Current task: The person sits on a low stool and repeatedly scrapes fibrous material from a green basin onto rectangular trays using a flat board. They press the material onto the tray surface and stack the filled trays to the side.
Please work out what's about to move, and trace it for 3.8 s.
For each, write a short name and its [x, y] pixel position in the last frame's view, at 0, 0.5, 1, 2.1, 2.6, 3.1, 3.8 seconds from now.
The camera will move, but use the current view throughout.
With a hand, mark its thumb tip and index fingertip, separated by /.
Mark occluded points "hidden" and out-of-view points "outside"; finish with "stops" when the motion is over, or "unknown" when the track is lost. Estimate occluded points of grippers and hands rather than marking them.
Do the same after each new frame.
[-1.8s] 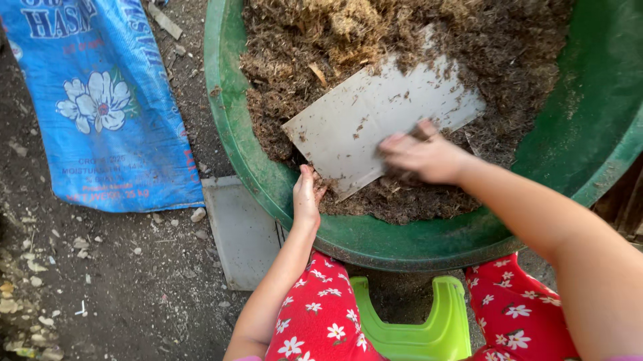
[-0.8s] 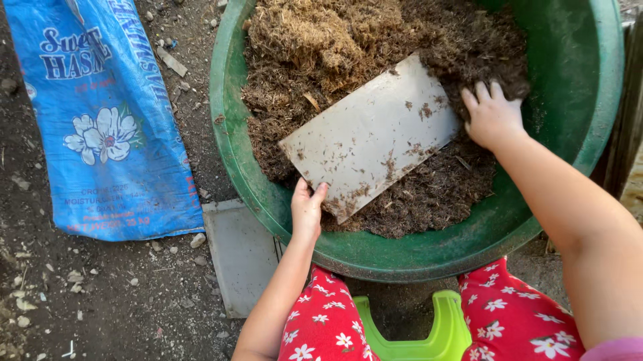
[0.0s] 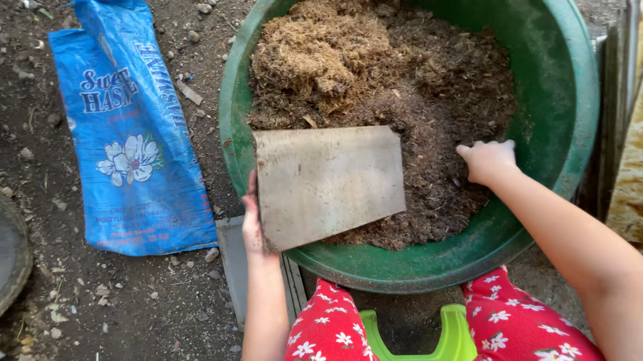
grey rectangular metal tray: [328, 185] [362, 187] [361, 184] [360, 175] [366, 143] [301, 110] [186, 209]
clump of brown fibrous material: [484, 140] [355, 172] [341, 134] [420, 108] [441, 149] stops
left hand: [248, 193]/[255, 174] [296, 205]/[304, 194] [307, 190]/[305, 176] [317, 176]/[305, 159] [316, 115]/[315, 120] [244, 122]/[226, 109] [162, 236]/[160, 241]
right hand: [471, 179]/[463, 152] [356, 191]/[351, 159] [326, 135]/[342, 104] [402, 130]/[397, 109] [460, 157]/[469, 124] [478, 157]/[481, 144] [497, 148]/[492, 133]

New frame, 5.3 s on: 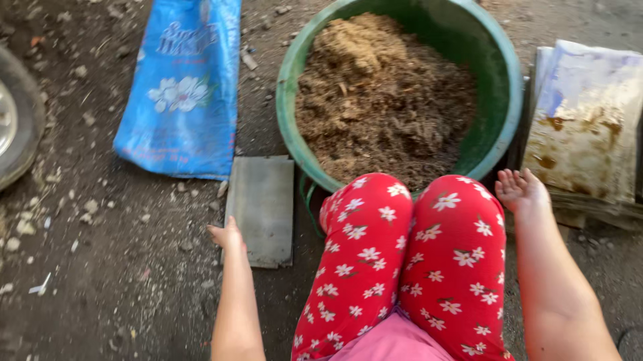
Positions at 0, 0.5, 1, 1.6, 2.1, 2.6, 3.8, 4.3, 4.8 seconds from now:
brown-stained rectangular metal tray: [581, 120] [581, 120] [620, 109] [394, 101] [360, 145] stops
clump of brown fibrous material: [430, 135] [430, 135] [430, 135] [434, 149] [436, 159] [434, 163] [386, 141] [351, 157] [399, 139]
left hand: [232, 213]/[205, 226] [246, 162]/[230, 157] [263, 129]/[250, 116] [306, 107]/[313, 108] [302, 166]/[296, 159] [299, 164]/[291, 158] [314, 176]/[300, 163] [313, 173]/[299, 162] [317, 176]/[304, 165]
right hand: [530, 160]/[513, 163] [549, 166]/[529, 167] [624, 169]/[622, 176] [468, 126]/[455, 125] [418, 194]/[436, 178] [408, 193]/[426, 166] [374, 162]/[366, 141] [344, 171]/[341, 149] [379, 145]/[394, 132]

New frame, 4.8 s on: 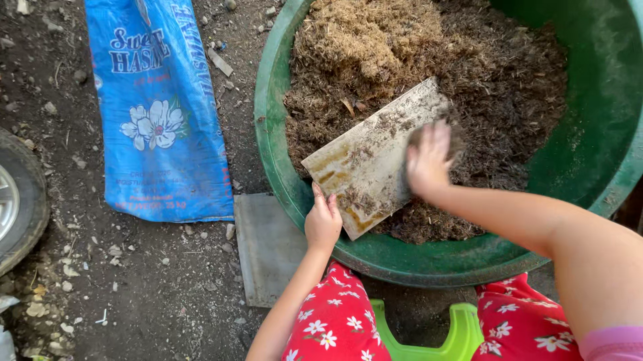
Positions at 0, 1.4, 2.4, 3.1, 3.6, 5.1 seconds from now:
clump of brown fibrous material: [438, 145] [506, 169] [437, 140] [341, 162] [373, 183] [400, 177]
left hand: [333, 197]/[315, 183] [328, 200]/[311, 186] [328, 197]/[313, 184] [334, 198]/[313, 181] [340, 210]/[317, 186] [329, 201]/[316, 191]
right hand: [410, 145]/[428, 121] [484, 196]/[489, 164] [425, 147]/[442, 121] [338, 179]/[323, 156] [383, 204]/[355, 201] [398, 193]/[377, 170]

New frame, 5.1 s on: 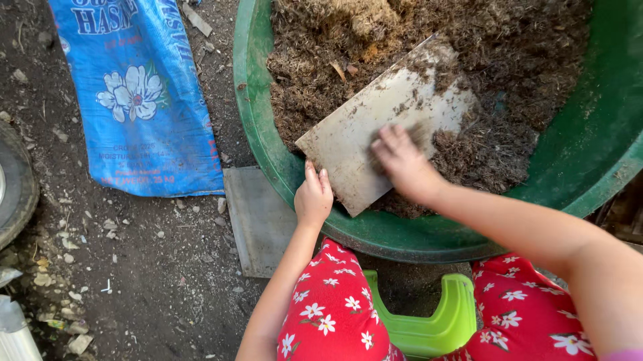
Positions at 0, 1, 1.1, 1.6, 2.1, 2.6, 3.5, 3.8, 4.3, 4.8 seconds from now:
brown-stained rectangular metal tray: [386, 124] [386, 126] [388, 129] [389, 129] [374, 142] [380, 139] [374, 143] [374, 140] [381, 133] [404, 124]
clump of brown fibrous material: [398, 145] [367, 137] [398, 86] [359, 109] [479, 70] [484, 91] [388, 105] [494, 61] [523, 132] [476, 171]
left hand: [323, 172]/[309, 161] [324, 171]/[310, 160] [326, 171]/[311, 161] [325, 171]/[311, 160] [305, 172]/[294, 161] [313, 169]/[302, 157] [311, 169]/[300, 159] [312, 170]/[300, 158] [318, 165]/[308, 151] [330, 154]/[326, 142]
right hand: [396, 162]/[374, 137] [373, 158]/[351, 133] [397, 105]/[380, 80] [351, 131]/[329, 109] [466, 88]/[455, 64] [478, 105]/[489, 71] [399, 114]/[396, 96] [473, 89]/[470, 65] [477, 164]/[506, 128] [467, 163]/[480, 132]

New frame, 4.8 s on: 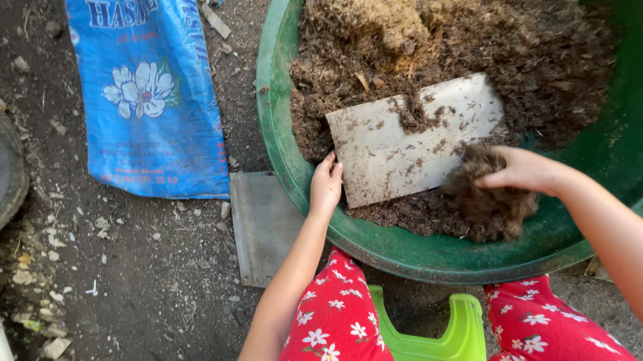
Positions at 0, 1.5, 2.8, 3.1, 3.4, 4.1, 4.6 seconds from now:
brown-stained rectangular metal tray: [416, 138] [404, 139] [413, 125] [417, 123] [416, 131] [409, 135] [402, 138]
clump of brown fibrous material: [486, 191] [404, 158] [471, 195] [470, 196] [457, 202] [493, 92] [434, 74]
left hand: [339, 164]/[336, 151] [339, 170]/[325, 157] [323, 152]/[318, 141] [343, 168]/[340, 164] [351, 178]/[348, 165] [350, 184]/[348, 172] [350, 183]/[345, 170]
right hand: [478, 182]/[490, 152] [419, 183]/[389, 160] [449, 231]/[447, 183] [448, 229]/[448, 185] [453, 225]/[443, 189] [465, 109]/[465, 90] [430, 100]/[415, 83]

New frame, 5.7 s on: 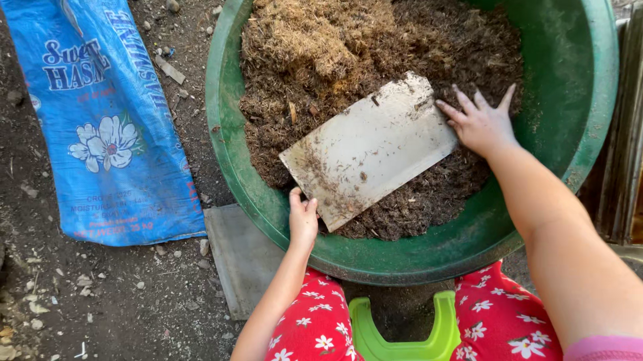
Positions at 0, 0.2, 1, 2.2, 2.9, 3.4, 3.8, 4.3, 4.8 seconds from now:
brown-stained rectangular metal tray: [372, 150] [362, 152] [372, 148] [372, 145] [384, 148] [386, 151] [381, 152] [382, 149] [376, 158]
clump of brown fibrous material: [472, 100] [475, 107] [342, 134] [330, 186] [324, 188] [375, 209] [413, 134] [379, 204] [334, 175]
left hand: [311, 201]/[300, 188] [295, 197]/[285, 185] [307, 192]/[303, 181] [309, 189]/[308, 176] [299, 190]/[315, 185] [310, 190]/[320, 188] [315, 191]/[324, 187] [312, 191]/[318, 185] [324, 202]/[320, 191]
right hand: [448, 122]/[438, 100] [454, 121]/[439, 99] [340, 157]/[338, 123] [332, 203]/[311, 188] [325, 206]/[310, 188] [381, 222]/[357, 225] [395, 161]/[393, 129] [388, 212]/[365, 219] [342, 191]/[323, 173]

